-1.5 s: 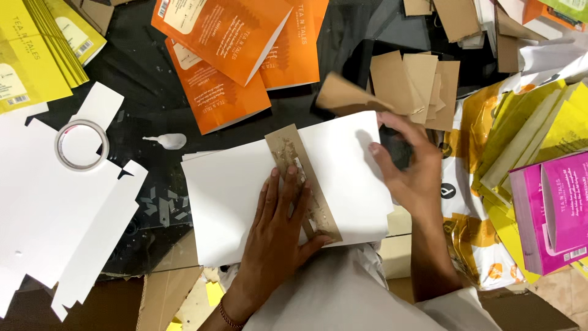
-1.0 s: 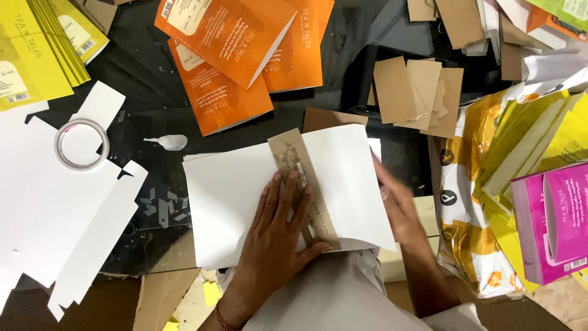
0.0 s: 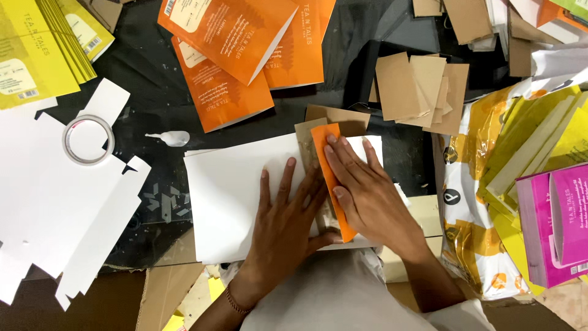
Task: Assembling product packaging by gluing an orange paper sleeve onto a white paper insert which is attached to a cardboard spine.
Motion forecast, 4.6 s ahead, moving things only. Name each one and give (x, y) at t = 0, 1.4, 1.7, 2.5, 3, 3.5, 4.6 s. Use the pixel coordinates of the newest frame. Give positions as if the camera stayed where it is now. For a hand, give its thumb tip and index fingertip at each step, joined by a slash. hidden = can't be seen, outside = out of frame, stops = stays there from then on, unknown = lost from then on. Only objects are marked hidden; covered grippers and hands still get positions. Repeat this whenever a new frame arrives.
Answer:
glue-stained cardboard strip: (322, 179) (307, 186) stops
small white glue bottle: (173, 138) (173, 138) (173, 138) (173, 138) (173, 138) (173, 138) (165, 128)
left hand: (346, 239)/(331, 171) (202, 208)/(177, 169) (217, 215)/(179, 178) (326, 249)/(285, 194) (341, 252)/(304, 180) (341, 251)/(316, 187) (178, 152)/(137, 122)
right hand: (334, 186)/(326, 148) (324, 186)/(320, 148) (323, 185)/(320, 147) (329, 189)/(325, 152) (329, 188)/(325, 152) (325, 188)/(319, 153) (329, 215)/(322, 171)

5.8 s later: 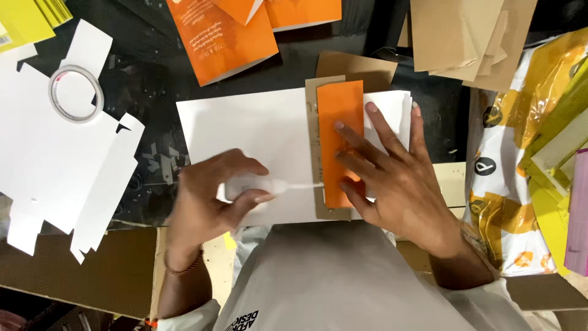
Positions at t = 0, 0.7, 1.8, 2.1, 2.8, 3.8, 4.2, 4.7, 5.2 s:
small white glue bottle: (253, 188) (279, 197) (283, 190) (282, 185) (275, 134) (272, 107) (271, 93) (119, 88) (158, 115)
left hand: (271, 191)/(264, 173) (309, 196)/(296, 188) (314, 189)/(298, 185) (311, 184)/(295, 181) (299, 125)/(287, 126) (296, 100)/(284, 102) (298, 86)/(283, 90) (118, 98)/(115, 75) (163, 122)/(148, 112)
right hand: (342, 176)/(341, 160) (338, 191)/(339, 159) (336, 189)/(340, 156) (336, 189)/(339, 155) (338, 193)/(341, 159) (339, 194)/(341, 161) (340, 194)/(341, 161) (337, 194)/(341, 160) (333, 199)/(336, 166)

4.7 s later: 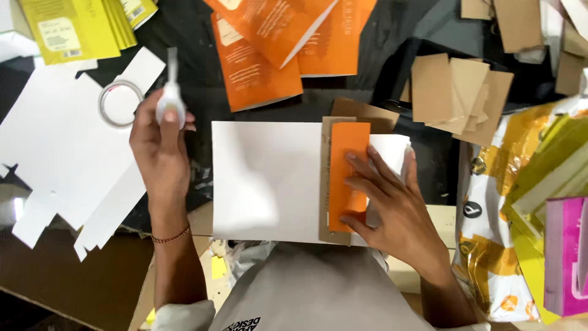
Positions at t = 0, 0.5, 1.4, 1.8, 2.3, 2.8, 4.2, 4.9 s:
orange paper sleeve with white inside: (292, 181) (288, 181) (282, 182) (283, 184) (299, 186) (322, 179) (318, 178) (318, 177)
small white glue bottle: (171, 103) (193, 130) stops
left hand: (174, 110)/(172, 93) (197, 136)/(187, 126) (207, 154)/(198, 135) (179, 196)/(213, 179) (223, 216)/(240, 157) (325, 195)/(324, 146) (335, 182)/(333, 147) (335, 182)/(331, 148)
right hand: (341, 218)/(348, 187) (337, 222)/(343, 191) (337, 221)/(347, 188) (339, 218)/(350, 183) (350, 195)/(346, 175) stops

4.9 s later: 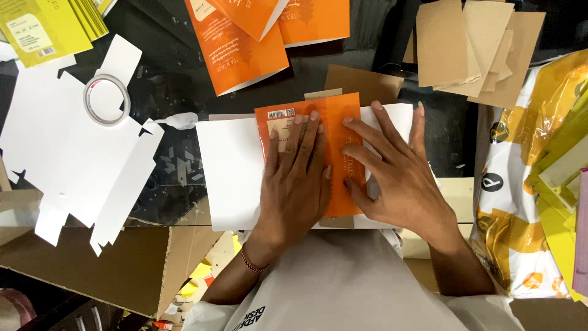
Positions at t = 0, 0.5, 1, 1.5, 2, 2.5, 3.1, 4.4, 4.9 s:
orange paper sleeve with white inside: (311, 160) (312, 160) (311, 159) (310, 159) (311, 159) (311, 158) (313, 158) (308, 166) (264, 19)
left hand: (330, 164)/(324, 126) (330, 164)/(324, 125) (334, 178)/(327, 136) (333, 199)/(327, 153) (340, 219)/(323, 156) (348, 237)/(329, 178) (350, 181)/(318, 111) (302, 118)/(283, 114) outside
right hand: (353, 175)/(346, 154) (353, 174)/(346, 155) (351, 175)/(346, 155) (350, 174)/(345, 154) (351, 176)/(346, 154) (351, 176)/(348, 153) (349, 176)/(348, 153) (328, 232)/(330, 219) (336, 225)/(331, 222)

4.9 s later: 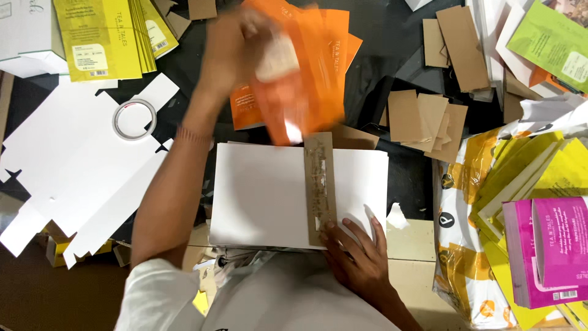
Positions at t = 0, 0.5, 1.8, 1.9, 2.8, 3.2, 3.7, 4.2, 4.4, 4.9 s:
orange paper sleeve with white inside: (294, 78) (302, 46) (289, 51) stops
orange paper sleeve with white inside: (298, 196) (298, 196) (304, 193) (305, 193) (301, 191) (288, 194) stops
left hand: (264, 29)/(272, 38) (283, 27)/outside (335, 217)/(328, 160) (334, 218)/(325, 160) (329, 216)/(323, 168) (328, 208)/(328, 175) (330, 212)/(326, 182) (322, 211)/(325, 182) (323, 211)/(328, 186) (264, 189)/(248, 159)
right hand: (327, 243)/(323, 238) (354, 238)/(348, 236) (377, 208)/(386, 224) (383, 207)/(384, 218) (388, 209)/(384, 161) (344, 199)/(342, 164) (342, 195)/(341, 161) (339, 195)/(336, 162) stops

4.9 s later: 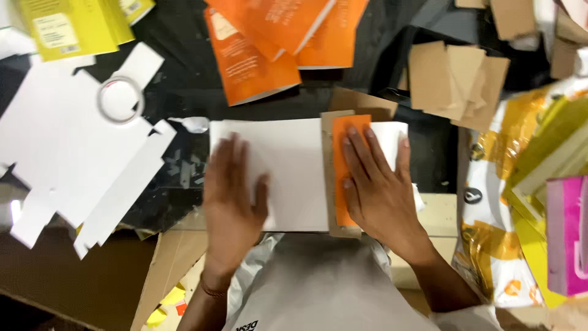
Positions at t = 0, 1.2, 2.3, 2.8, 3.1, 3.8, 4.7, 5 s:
glue-stained cardboard strip: (330, 174) (330, 174) (330, 174) (321, 175) (319, 175) (314, 174) stops
orange paper sleeve with white inside: (292, 175) (281, 173) (278, 172) stops
left hand: (265, 175)/(244, 142) (213, 179)/(197, 154) (308, 165)/(299, 129) (312, 152)/(318, 108) (316, 143)/(332, 102) (313, 139)/(328, 105) (306, 135)/(325, 101) (307, 137)/(323, 99)
right hand: (351, 175)/(345, 138) (339, 181)/(337, 140) (336, 180)/(334, 144) (337, 178)/(335, 140) (336, 178)/(335, 141) (332, 179)/(334, 142) stops

